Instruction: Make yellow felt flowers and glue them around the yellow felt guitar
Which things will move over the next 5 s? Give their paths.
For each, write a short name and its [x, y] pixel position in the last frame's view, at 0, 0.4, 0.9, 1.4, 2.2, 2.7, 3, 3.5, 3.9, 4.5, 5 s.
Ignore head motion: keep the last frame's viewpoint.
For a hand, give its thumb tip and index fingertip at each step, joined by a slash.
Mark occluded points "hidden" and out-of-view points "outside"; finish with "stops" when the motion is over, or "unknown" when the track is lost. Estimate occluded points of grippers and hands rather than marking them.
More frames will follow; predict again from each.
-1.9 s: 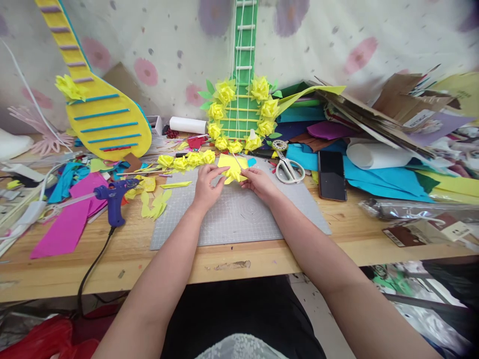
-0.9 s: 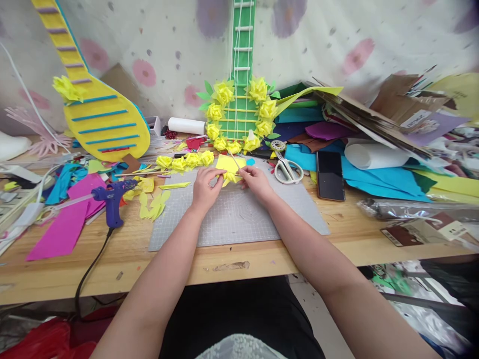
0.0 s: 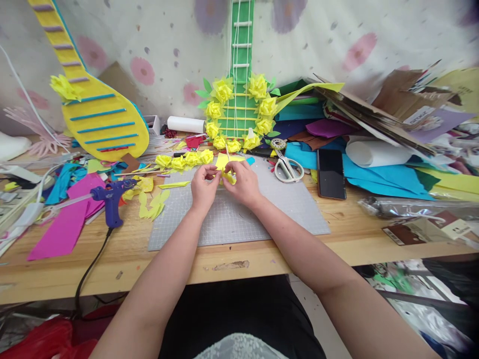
yellow felt flower: [228, 176] [225, 173] [221, 175] [223, 176] [226, 177] [228, 181] [228, 183] [236, 170] [229, 172] stops
thin wooden stick: [228, 154] [232, 156] hidden hidden hidden [229, 164] [227, 164] [236, 156] stops
left hand: [220, 173]/[216, 169] [219, 175]/[219, 167] [221, 178]/[222, 171] [217, 177]/[222, 174] [222, 178]/[222, 176] [221, 178]/[224, 178] [222, 176]/[223, 179] [218, 166]/[218, 170] [229, 174]/[226, 175] [230, 173]/[225, 175] [223, 177]/[221, 177]
right hand: [225, 177]/[224, 172] [230, 176]/[227, 170] [228, 175]/[227, 171] [229, 175]/[227, 171] [230, 171]/[230, 168] [229, 169]/[232, 167] [228, 171]/[232, 169] [235, 167]/[234, 171] [232, 168]/[235, 170] stops

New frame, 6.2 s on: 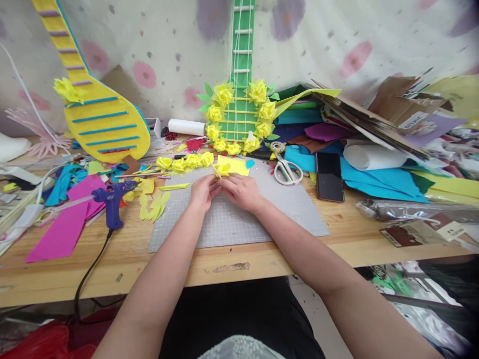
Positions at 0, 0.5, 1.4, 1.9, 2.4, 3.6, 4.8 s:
thin wooden stick: [218, 173] [237, 174] [235, 173] [235, 173] [235, 174] hidden hidden
right hand: [223, 188]/[219, 187] [226, 179]/[239, 166] [230, 178]/[235, 164] [232, 177]/[232, 164] [231, 177]/[232, 163] [229, 177]/[231, 183] [221, 181]/[225, 180]

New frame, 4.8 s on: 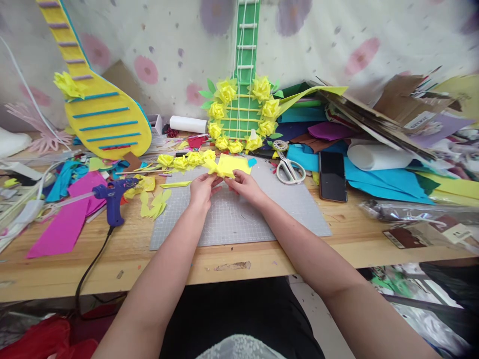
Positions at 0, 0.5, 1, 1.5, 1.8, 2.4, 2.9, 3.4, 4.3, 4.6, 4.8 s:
right hand: [223, 180]/[227, 179] [221, 177]/[227, 182] [224, 176]/[226, 184] [225, 173]/[225, 183] [226, 171]/[226, 182] [226, 171]/[225, 183] [227, 175]/[228, 186] [229, 174]/[228, 183] [227, 176]/[227, 186] stops

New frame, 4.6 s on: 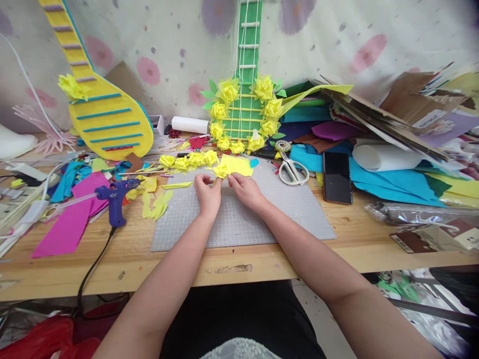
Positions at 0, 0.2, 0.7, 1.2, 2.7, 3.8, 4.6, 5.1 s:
yellow felt flower: [222, 172] [221, 171] [220, 171] [222, 166] [231, 171] [243, 183] [241, 181] [215, 169]
left hand: [220, 178]/[212, 177] [218, 178]/[215, 179] [222, 176]/[220, 173] [217, 171]/[216, 173] [229, 175]/[223, 179] [240, 183]/[234, 181] [240, 179]/[233, 181] [218, 165]/[213, 173]
right hand: [228, 176]/[229, 188] [227, 177]/[228, 186] [225, 180]/[227, 186] [222, 184]/[225, 182] [231, 171]/[234, 174] [234, 176]/[232, 174] [233, 174]/[234, 176] [230, 175]/[234, 181]

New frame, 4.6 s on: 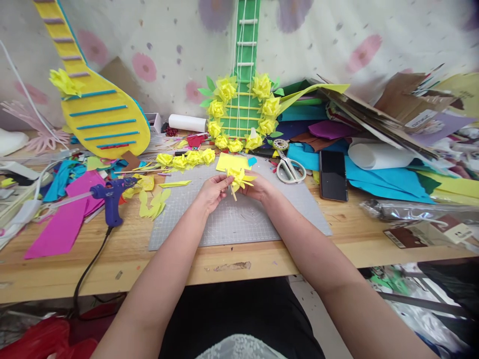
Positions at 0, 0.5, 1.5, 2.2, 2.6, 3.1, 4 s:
yellow felt flower: [239, 179] [213, 168] [217, 170] stops
left hand: [238, 177]/[230, 180] [216, 163]/[211, 172] [217, 169]/[214, 172] [221, 174]/[212, 171] [219, 176]/[215, 177] [219, 174]/[215, 173] [222, 173]/[212, 176]
right hand: [231, 172]/[232, 174] [228, 174]/[232, 179] [223, 182]/[224, 182] [229, 178]/[232, 181] [229, 179]/[232, 183] [231, 176]/[230, 181] [227, 179]/[227, 184]

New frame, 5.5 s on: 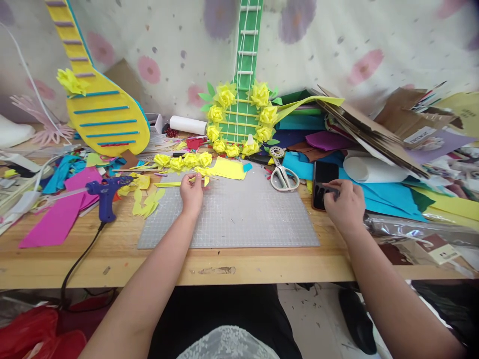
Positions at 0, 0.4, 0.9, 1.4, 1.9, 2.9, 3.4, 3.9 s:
thin wooden stick: [326, 185] [329, 194] [331, 186] [330, 189] [331, 193] [252, 179] [215, 183] [214, 185]
left hand: [200, 172]/[197, 175] [199, 171]/[197, 174] [200, 176]/[197, 176] [201, 175]/[200, 180] [199, 174]/[198, 178] [209, 179]/[204, 187] [206, 177]/[203, 185] [210, 183]/[207, 182]
right hand: [332, 193]/[329, 184] [330, 197]/[327, 189] [332, 200]/[332, 183] [332, 198]/[331, 188] [331, 200]/[329, 192] [253, 183]/[251, 180] [219, 184]/[220, 184] [215, 188]/[216, 188]

